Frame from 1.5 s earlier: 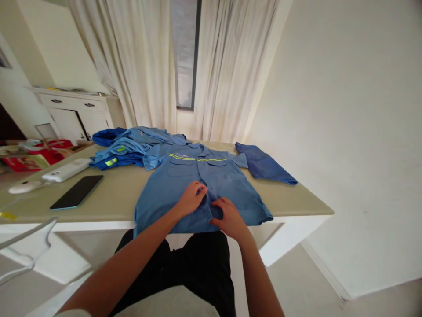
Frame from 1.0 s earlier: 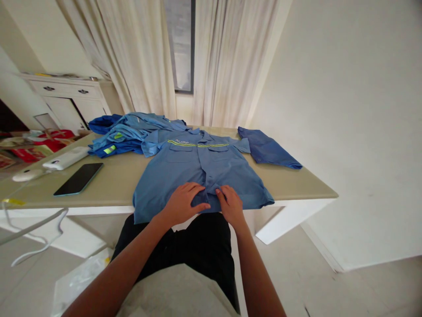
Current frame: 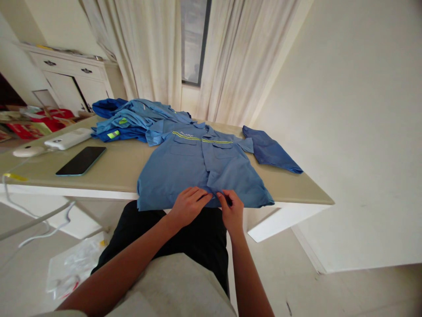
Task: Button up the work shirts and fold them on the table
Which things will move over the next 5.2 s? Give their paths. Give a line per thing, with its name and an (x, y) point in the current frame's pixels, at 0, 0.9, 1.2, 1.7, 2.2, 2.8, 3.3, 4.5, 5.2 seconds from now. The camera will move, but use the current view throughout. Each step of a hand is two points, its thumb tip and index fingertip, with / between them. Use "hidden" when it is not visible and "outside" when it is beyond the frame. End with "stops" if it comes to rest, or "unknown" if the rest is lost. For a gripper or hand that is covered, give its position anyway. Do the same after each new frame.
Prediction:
left hand: (206, 200)/(211, 197) (207, 197)/(209, 197) (206, 195)/(209, 196) (205, 195)/(209, 196) (205, 193)/(208, 195) (205, 194)/(209, 196) (205, 194)/(209, 195) (209, 192)/(207, 193) (211, 193)/(206, 196)
right hand: (219, 194)/(218, 195) (216, 197)/(213, 195) (214, 200)/(210, 197) (215, 198)/(211, 194) (213, 197)/(210, 195) (214, 197)/(212, 196) (213, 196)/(209, 193) (211, 198)/(210, 194) (214, 201)/(207, 198)

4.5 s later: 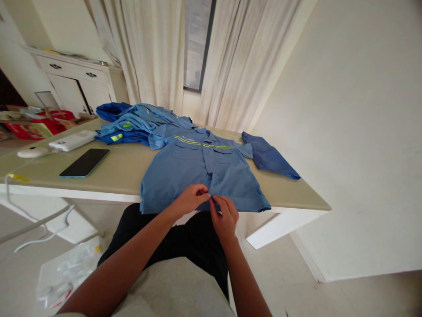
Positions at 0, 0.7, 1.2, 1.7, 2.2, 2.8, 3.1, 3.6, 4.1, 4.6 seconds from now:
left hand: (211, 196)/(208, 197) (213, 197)/(207, 200) (216, 191)/(208, 197) (213, 188)/(206, 195) (213, 193)/(209, 194) (213, 209)/(213, 201) (209, 184)/(207, 182) (209, 180)/(208, 179) (209, 178)/(211, 178) (210, 177)/(211, 177)
right hand: (213, 202)/(212, 198) (215, 205)/(209, 201) (212, 201)/(209, 199) (213, 196)/(213, 195) (214, 200)/(212, 200) (207, 181)/(211, 177) (215, 176)/(211, 175) (216, 175)/(214, 170) (216, 178)/(215, 171) (220, 174)/(219, 170)

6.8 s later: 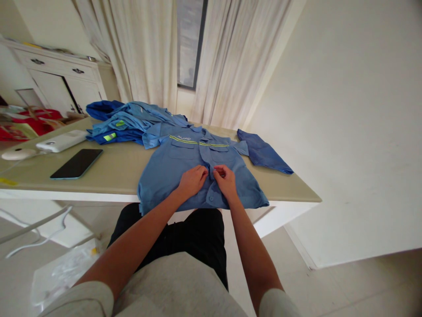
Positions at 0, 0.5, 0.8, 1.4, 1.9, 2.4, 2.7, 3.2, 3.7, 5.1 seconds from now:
right hand: (213, 172)/(214, 169) (216, 183)/(215, 177) (214, 182)/(215, 177) (222, 181)/(222, 173) (219, 176)/(218, 175) (210, 173)/(209, 174) (211, 173)/(210, 174) (211, 173)/(208, 175) (214, 174)/(213, 174) (210, 174)/(209, 176)

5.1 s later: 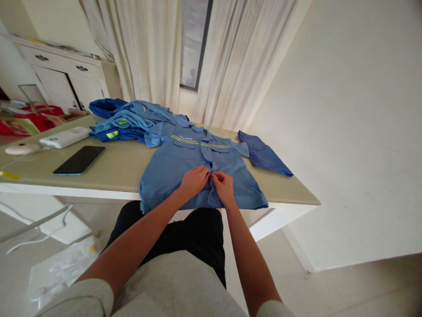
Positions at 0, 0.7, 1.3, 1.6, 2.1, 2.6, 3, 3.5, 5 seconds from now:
left hand: (208, 174)/(208, 176) (206, 173)/(209, 173) (206, 172)/(206, 167) (208, 179)/(212, 175) (207, 177)/(210, 172) (207, 171)/(210, 173) (200, 187)/(196, 173) (197, 174)/(195, 172) (203, 168)/(204, 169)
right hand: (211, 174)/(209, 176) (210, 174)/(210, 175) (210, 175)/(209, 176) (211, 173)/(211, 175) (210, 173)/(209, 175) (214, 171)/(211, 172) (206, 179)/(210, 183) (201, 174)/(205, 173) (209, 168)/(207, 166)

